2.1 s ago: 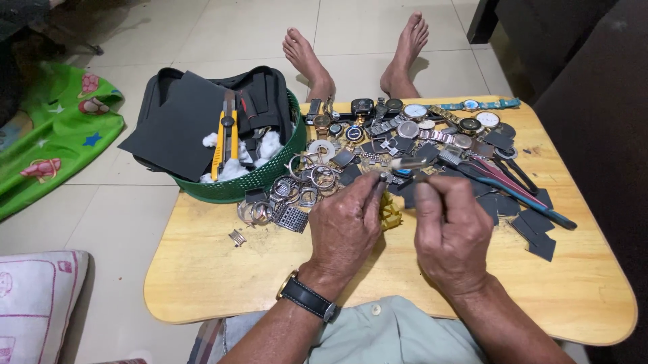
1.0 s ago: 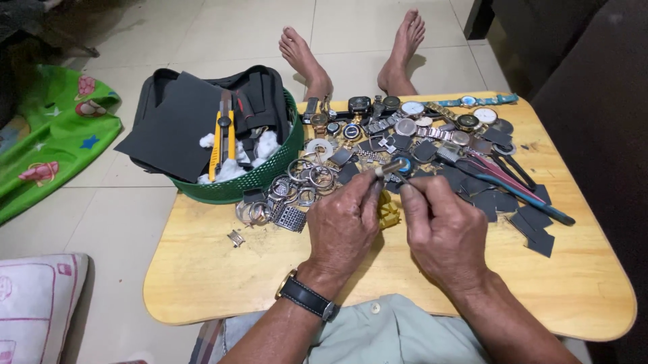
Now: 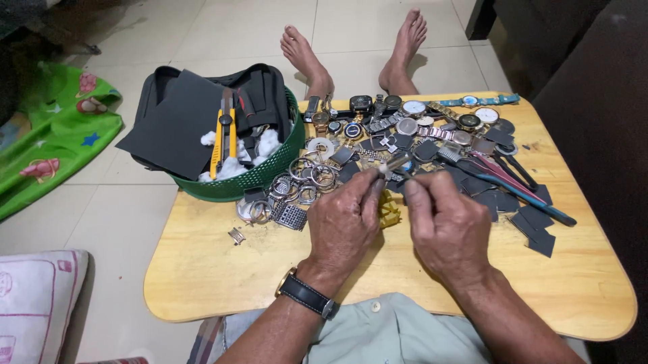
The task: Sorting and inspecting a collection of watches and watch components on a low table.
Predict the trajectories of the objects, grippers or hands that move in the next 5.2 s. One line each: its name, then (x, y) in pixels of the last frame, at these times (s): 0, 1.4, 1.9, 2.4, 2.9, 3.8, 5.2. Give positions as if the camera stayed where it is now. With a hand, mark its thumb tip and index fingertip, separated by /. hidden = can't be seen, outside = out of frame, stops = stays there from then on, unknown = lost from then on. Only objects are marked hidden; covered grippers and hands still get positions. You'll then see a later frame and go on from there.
small watchmaker's hammer: (405, 173) (381, 197) (398, 181) (395, 178) (394, 178) (393, 177) (409, 157)
yellow plastic watch band holder block: (389, 210) (380, 202) stops
silver metal watch band piece: (390, 177) hidden (371, 176) (373, 175) (373, 174) (374, 174) (381, 173)
thin metal pin punch: hidden (330, 183) (347, 177) (357, 175) (358, 177) (363, 184) hidden
left hand: (378, 181)/(381, 172) (341, 181)/(342, 176) (351, 176)/(356, 170) (352, 177)/(358, 172) (348, 172)/(357, 167) (350, 172)/(356, 168) (364, 181)/(368, 170)
right hand: (412, 182)/(411, 187) (359, 216)/(391, 188) (393, 186)/(407, 186) (401, 186)/(408, 188) (399, 186)/(405, 189) (400, 185)/(406, 188) (416, 170)/(415, 174)

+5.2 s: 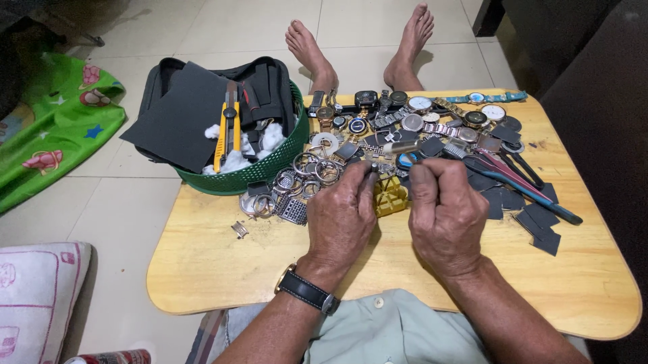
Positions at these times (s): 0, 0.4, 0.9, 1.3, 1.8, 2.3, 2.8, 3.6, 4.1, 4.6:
small watchmaker's hammer: (415, 154) (413, 152) (409, 154) (406, 155) (395, 161) (396, 160) (410, 169) (471, 219) stops
yellow plastic watch band holder block: (390, 195) (390, 195) (390, 195) (390, 195) (390, 195) (390, 195) (390, 195) (384, 190) (378, 194) (371, 198)
left hand: (369, 177)/(372, 166) (367, 176)/(372, 164) (368, 177)/(372, 167) (370, 175)/(374, 165) (368, 178)/(373, 167) (368, 175)/(370, 166) (350, 173)/(359, 150) (353, 179)/(357, 167) (345, 171)/(350, 159) (346, 182)/(347, 164)
right hand: (421, 167)/(421, 171) (419, 165)/(417, 170) (411, 171)/(411, 178) (413, 168)/(414, 173) (407, 170)/(405, 182) (406, 168)/(411, 179) (420, 182)/(415, 169) (374, 197)/(377, 171) (375, 192)/(369, 176) (390, 182)/(379, 159)

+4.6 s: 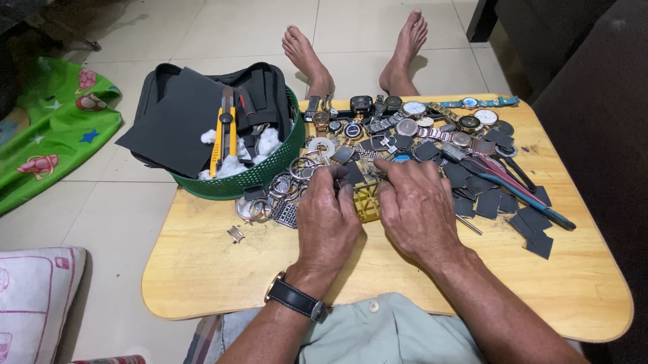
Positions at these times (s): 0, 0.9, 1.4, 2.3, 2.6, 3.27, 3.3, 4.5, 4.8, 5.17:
small watchmaker's hammer: (464, 221) hidden hidden (395, 171) (406, 148) (396, 176) (396, 175) (405, 173) stops
yellow plastic watch band holder block: (367, 202) (373, 202) (361, 195) (362, 195) (361, 196) (368, 186) stops
silver metal watch band piece: (372, 177) (372, 178) (388, 170) (378, 170) (378, 170) hidden hidden hidden hidden hidden
thin metal pin punch: hidden hidden hidden hidden hidden hidden hidden (358, 198) (355, 196) (340, 188)
left hand: (342, 187)/(342, 169) (390, 220)/(366, 171) (374, 208)/(346, 163) (340, 178)/(345, 156) (346, 176)/(351, 162) (338, 178)/(338, 151) (333, 178)/(336, 151) (377, 193)/(365, 170) (371, 189)/(360, 165) (342, 177)/(345, 161)
right hand: (385, 187)/(374, 164) (397, 176)/(391, 169) (398, 150)/(409, 141) (408, 182)/(410, 179) (417, 165)/(420, 160) (383, 184)/(391, 183) (382, 183)/(391, 183) (414, 188)/(411, 173) (414, 179)/(413, 164) (410, 180)/(411, 169)

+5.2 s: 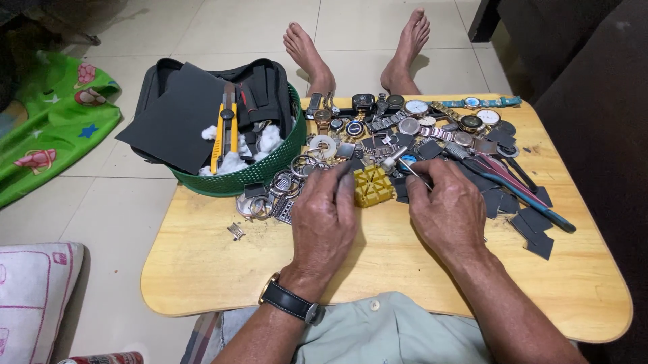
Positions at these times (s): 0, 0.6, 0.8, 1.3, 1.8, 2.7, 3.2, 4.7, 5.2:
small watchmaker's hammer: (412, 171) (409, 165) (409, 164) (413, 161) (416, 158) (420, 158) (421, 158) (439, 147) (434, 149)
yellow plastic watch band holder block: (372, 186) (372, 186) (371, 185) (375, 189) (387, 193) stops
steel link watch bracelet: hidden hidden hidden hidden hidden hidden hidden (426, 141) (389, 155)
thin metal pin punch: (342, 187) (316, 172) hidden hidden hidden hidden hidden hidden hidden
left hand: (345, 176)/(347, 159) (330, 177)/(300, 143) (365, 192)/(335, 146) (378, 207)/(353, 152) (358, 152)/(367, 147) (361, 144)/(371, 142) (386, 136)/(385, 152) (424, 131)/(411, 141) (378, 158)/(374, 166)
right hand: (412, 179)/(413, 168) (420, 178)/(416, 167) (422, 176)/(416, 164) (421, 171)/(419, 166) (422, 169)/(424, 163) (428, 168)/(429, 164) (428, 168)/(430, 161) (445, 159)/(447, 154) (441, 160)/(443, 155)

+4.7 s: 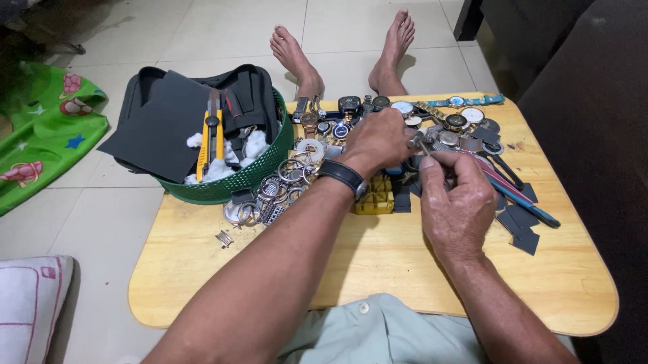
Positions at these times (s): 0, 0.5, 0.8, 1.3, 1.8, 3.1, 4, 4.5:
small watchmaker's hammer: (423, 148) (419, 150) (397, 160) (393, 163) (394, 180) (389, 173) stops
steel link watch bracelet: (412, 142) (374, 158) (368, 170) (376, 171) (372, 174) stops
left hand: (409, 132)/(398, 142) (364, 161)/(360, 168) (357, 181)/(359, 182) (365, 189)/(373, 180) (358, 185)/(369, 175) (352, 174)/(358, 169) stops
right hand: (430, 159)/(432, 155) (426, 161)/(428, 155) (407, 169)/(407, 167) (401, 173)/(389, 155) (394, 186)/(391, 171) (397, 179)/(398, 182) (394, 180)/(393, 180) (394, 177)/(393, 177)

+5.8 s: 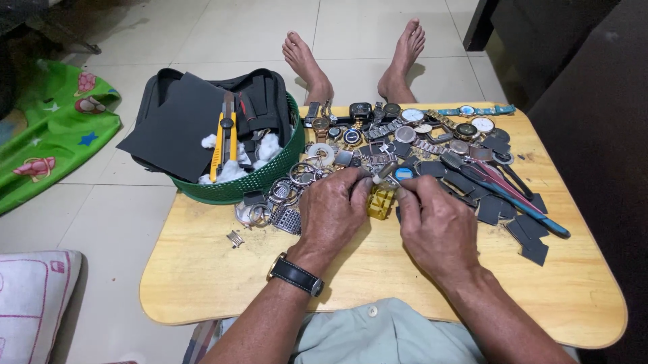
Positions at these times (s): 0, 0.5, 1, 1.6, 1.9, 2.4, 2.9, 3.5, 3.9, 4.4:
small watchmaker's hammer: (394, 181) (396, 181) (402, 181) (395, 187) (404, 182) (401, 182) (398, 185) (409, 181) (412, 178) (402, 190)
steel link watch bracelet: (384, 180) (387, 188) (387, 183) (386, 184) (388, 187) (386, 191) (384, 181) (368, 168) (378, 181) (378, 184)
left hand: (366, 182)/(370, 178) (371, 186)/(369, 182) (371, 190)/(379, 181) (369, 191)/(375, 185) (361, 194)/(365, 188) (369, 188)/(373, 185) (369, 190)/(367, 185) (354, 172)/(356, 176) (371, 182)/(369, 174) (375, 191)/(383, 168)
right hand: (406, 187)/(402, 187) (406, 188)/(402, 182) (411, 190)/(408, 185) (406, 193)/(403, 190) (411, 191)/(409, 188) (407, 192)/(406, 186) (403, 194)/(403, 190) (418, 193)/(418, 187) (418, 190)/(421, 182) (400, 196)/(395, 177)

